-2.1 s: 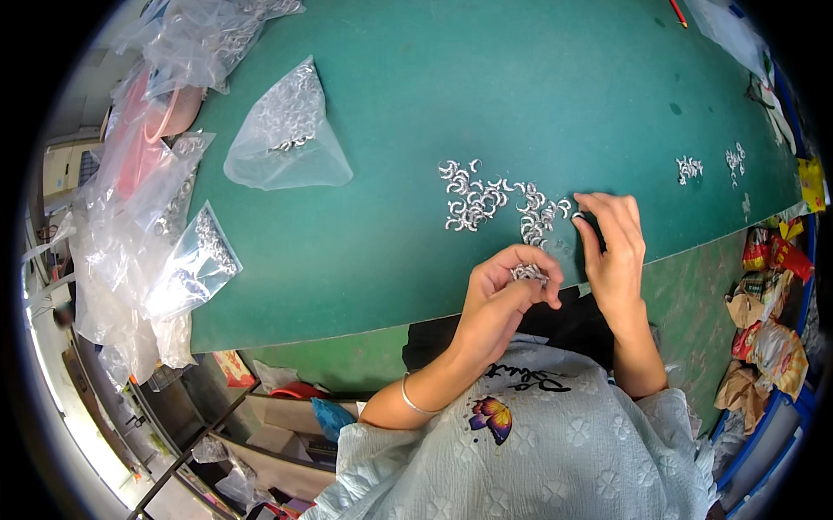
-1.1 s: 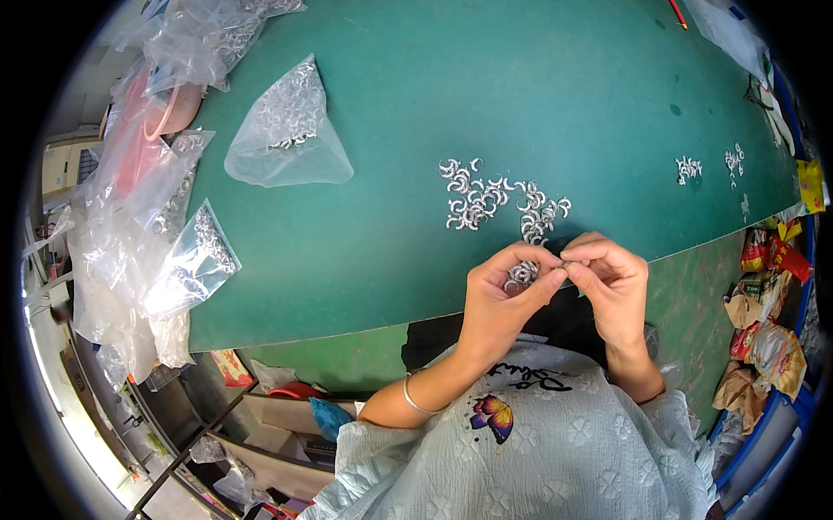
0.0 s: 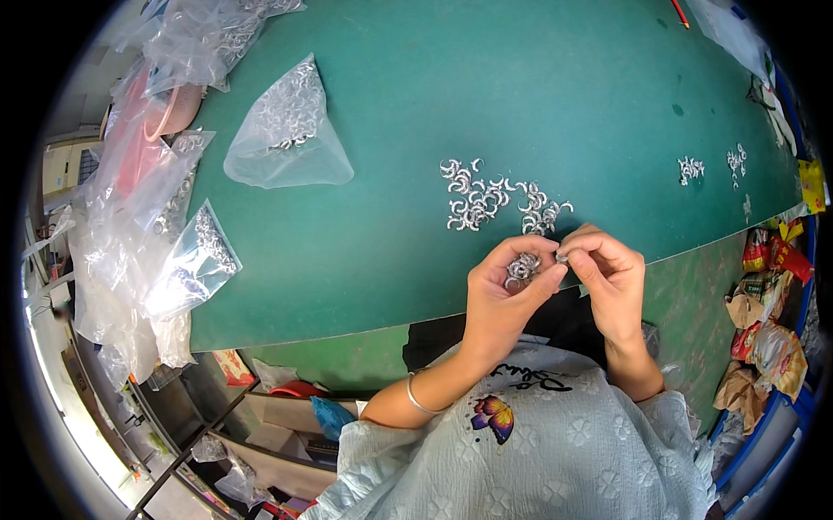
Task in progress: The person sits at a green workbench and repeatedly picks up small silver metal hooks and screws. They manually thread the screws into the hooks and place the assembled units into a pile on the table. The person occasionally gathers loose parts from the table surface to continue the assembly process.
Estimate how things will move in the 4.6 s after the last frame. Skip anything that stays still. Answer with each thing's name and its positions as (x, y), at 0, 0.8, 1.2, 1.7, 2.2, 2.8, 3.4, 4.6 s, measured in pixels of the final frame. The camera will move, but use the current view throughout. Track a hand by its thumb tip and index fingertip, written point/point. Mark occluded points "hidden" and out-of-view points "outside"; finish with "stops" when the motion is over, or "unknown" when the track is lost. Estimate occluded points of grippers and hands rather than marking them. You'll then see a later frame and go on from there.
handful of silver metal hooks: (523, 269) (519, 275) (520, 281) (522, 287) (520, 291) (522, 293) (520, 295) (539, 271)
small curved silver hook: (561, 257) (553, 271) (560, 280) (563, 286) (563, 290) (566, 294) (565, 294) (577, 265)
small curved silver hook: (566, 207) (576, 207) (594, 241) (583, 273) (588, 279) (587, 287) (583, 287) (606, 271)
left hand: (558, 270)/(552, 251) (544, 276)/(549, 261) (550, 281)/(556, 269) (554, 289)/(562, 276) (554, 294)/(563, 282) (555, 297)/(562, 285) (556, 299)/(561, 290) (562, 270)/(570, 257)
right hand: (571, 254)/(562, 253) (584, 208)/(587, 201) (596, 236)/(588, 226) (586, 270)/(582, 259) (590, 281)/(585, 269) (587, 287)/(583, 276) (583, 290)/(578, 279) (602, 275)/(606, 265)

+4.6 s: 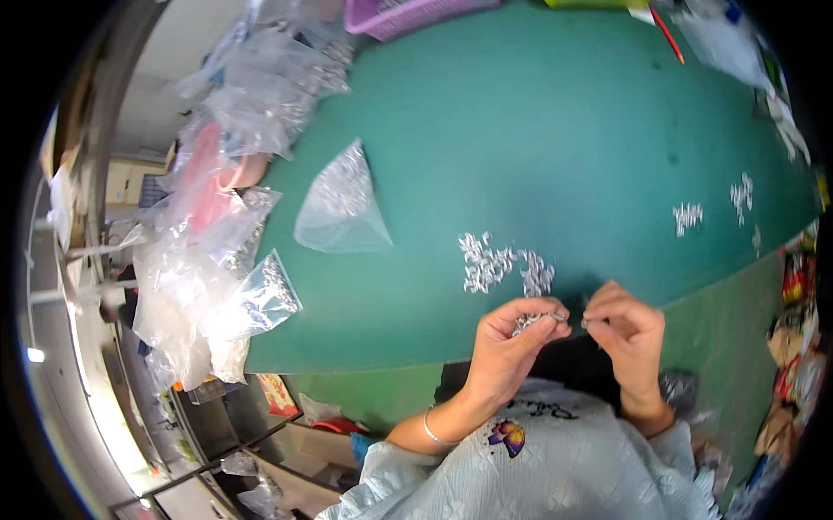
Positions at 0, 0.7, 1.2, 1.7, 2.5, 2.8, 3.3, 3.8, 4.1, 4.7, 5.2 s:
handful of silver metal hooks: (526, 322) (516, 104) (533, 305) (507, 325) (515, 332) (525, 343) (513, 328) (517, 328) (519, 330) (506, 323) (522, 335)
small curved silver hook: (586, 322) (592, 279) (568, 300) hidden hidden hidden hidden hidden hidden hidden hidden
small curved silver hook: hidden hidden hidden hidden hidden hidden (566, 279) (550, 315) (551, 321) hidden hidden
small curved silver hook: hidden hidden hidden hidden hidden hidden hidden (559, 271) (559, 271) (566, 273) (553, 309)
left hand: (545, 322)/(553, 311) (515, 71)/(521, 68) (569, 312)/(567, 291) (518, 319)/(528, 315) (540, 328)/(544, 316) (527, 328)/(535, 329) (527, 325)/(539, 321) (545, 328)/(545, 315) (545, 328)/(546, 321) (519, 317)/(532, 311) (532, 316)/(552, 318)
right hand: (585, 326)/(586, 317) (593, 284)/(594, 276) (571, 308)/(571, 298) (574, 278)/(570, 259) (554, 324)/(553, 315) (566, 286)/(561, 268) (575, 281)/(577, 272) (554, 321)/(550, 309) (555, 325)/(551, 310) (581, 279)/(580, 270) (562, 310)/(564, 297)

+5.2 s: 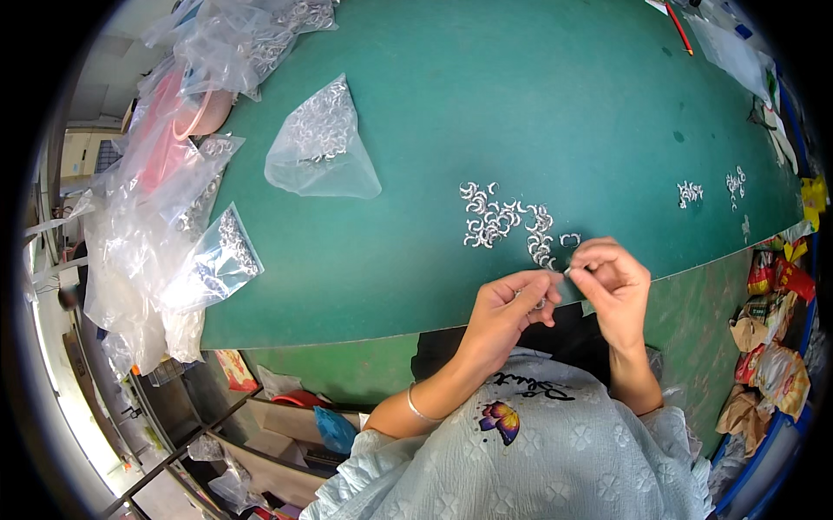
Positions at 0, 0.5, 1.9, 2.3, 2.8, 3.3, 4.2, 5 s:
handful of silver metal hooks: (528, 299) (521, 289) (525, 291) (523, 286) (525, 291) (522, 291) (502, 290) hidden
small curved silver hook: (575, 238) (575, 238) (565, 286) hidden hidden hidden hidden hidden
small curved silver hook: (564, 239) (564, 239) (564, 239) (563, 237) (559, 281) (557, 281) hidden hidden
left hand: (541, 277)/(560, 280) (548, 285)/(555, 277) (552, 291)/(550, 289) (539, 291)/(543, 286) (560, 287)/(559, 271) (550, 287)/(555, 274) (519, 282)/(534, 280) (532, 280)/(544, 272)
right hand: (573, 273)/(578, 258) (586, 258)/(588, 245) (571, 280)/(575, 264) (567, 246)/(566, 229) (564, 282)/(564, 268) (561, 294)/(567, 276) (586, 215)/(583, 206) (585, 224)/(582, 204)

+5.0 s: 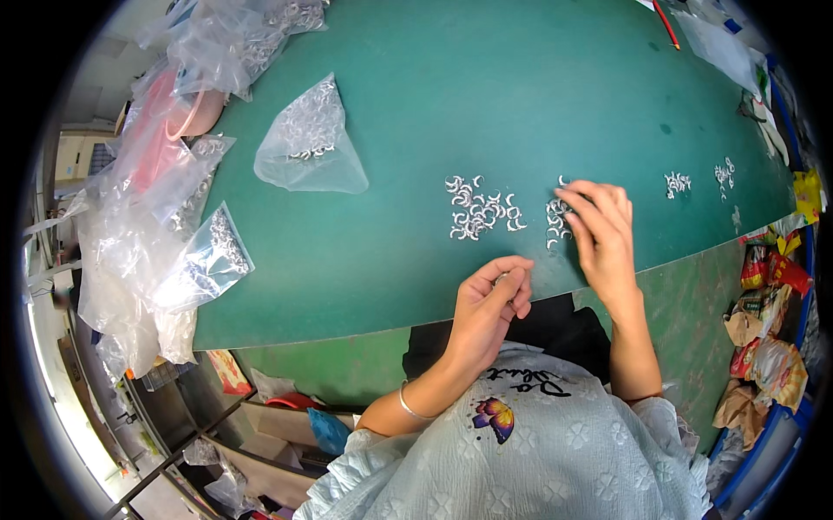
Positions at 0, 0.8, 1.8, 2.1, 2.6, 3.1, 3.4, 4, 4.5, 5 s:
handful of silver metal hooks: hidden (519, 284) (533, 310) (519, 285) (514, 247) (520, 153) (520, 106) (552, 266) (541, 282) (525, 302)
small curved silver hook: hidden (567, 265) (568, 304) (560, 280) (554, 241) hidden hidden hidden hidden hidden
small curved silver hook: hidden (617, 219) (602, 212) (606, 208) (612, 203) (595, 203) (607, 197) (597, 252) hidden hidden
left hand: (519, 272)/(531, 264) (547, 276)/(546, 259) (558, 306)/(565, 299) (547, 283)/(555, 277) (545, 244)/(552, 235) outside (523, 60)/(539, 61) (588, 263)/(585, 241) (553, 281)/(564, 278) (528, 259)/(548, 276)
right hand: (573, 216)/(568, 196) (574, 264)/(567, 251) (605, 214)/(607, 204) (612, 211)/(613, 205) (618, 209)/(613, 200) (600, 203)/(590, 198) (613, 197)/(604, 189) (602, 250)/(602, 236) (606, 233)/(609, 216) (579, 218)/(583, 212)

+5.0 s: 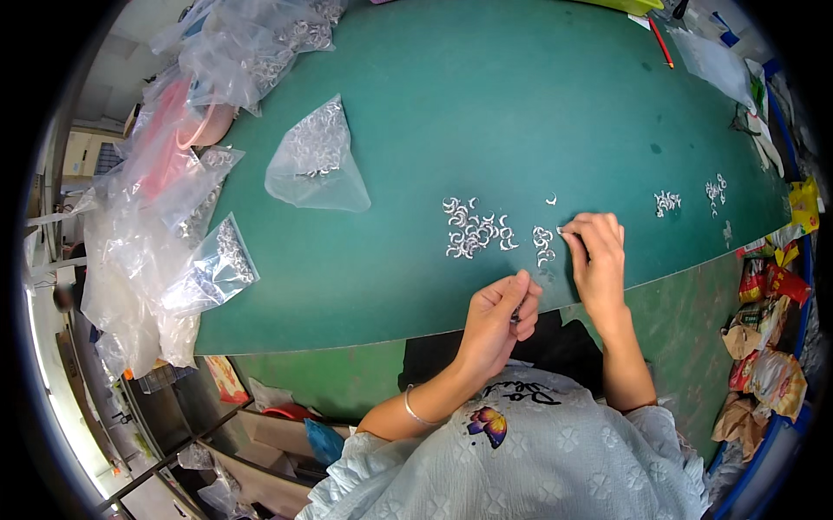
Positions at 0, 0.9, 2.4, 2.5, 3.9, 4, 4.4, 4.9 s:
handful of silver metal hooks: (515, 316) (522, 312) (554, 350) (556, 351) hidden hidden hidden hidden
left hand: (519, 275)/(538, 291) (531, 280)/(548, 277) (571, 332)/(587, 331) (572, 331)/(587, 328) (590, 302)/(602, 306) (596, 312)/(606, 319) (583, 271)/(586, 277) outside
right hand: (569, 236)/(573, 231) (581, 229)/(587, 222) (612, 285)/(611, 263) (607, 294)/(608, 272) (616, 306)/(616, 290) (621, 299)/(621, 286) (622, 283)/(620, 272) (626, 279)/(623, 272)

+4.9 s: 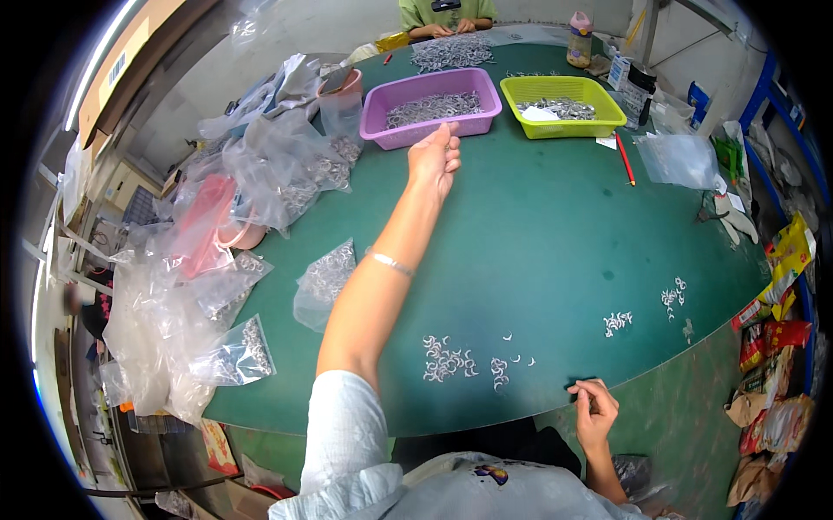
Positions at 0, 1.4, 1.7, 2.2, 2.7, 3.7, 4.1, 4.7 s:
handful of silver metal hooks: hidden (449, 306) (457, 348) (467, 409) (470, 411) (473, 419) (472, 422) (478, 414)
small curved silver hook: (515, 359) (515, 359) (515, 359) (515, 359) (512, 366) (501, 413) (498, 414) (503, 408)
small curved silver hook: (531, 361) (531, 361) (531, 361) (531, 361) (531, 362) (532, 362) (537, 362) (518, 405)
left hand: (450, 131)/(462, 133) (462, 274)/(478, 285) (473, 390)/(487, 400) (488, 398)/(500, 399) (490, 401)/(501, 399) (502, 420)/(497, 411) (501, 421)/(496, 412) (497, 416)/(506, 406)
right hand: (581, 390)/(578, 385) (523, 393)/(530, 374) (525, 365)/(527, 355) (529, 362)/(532, 349) (521, 372)/(521, 363) (537, 367)/(542, 360) (543, 364)/(543, 360) (519, 409)/(522, 391)

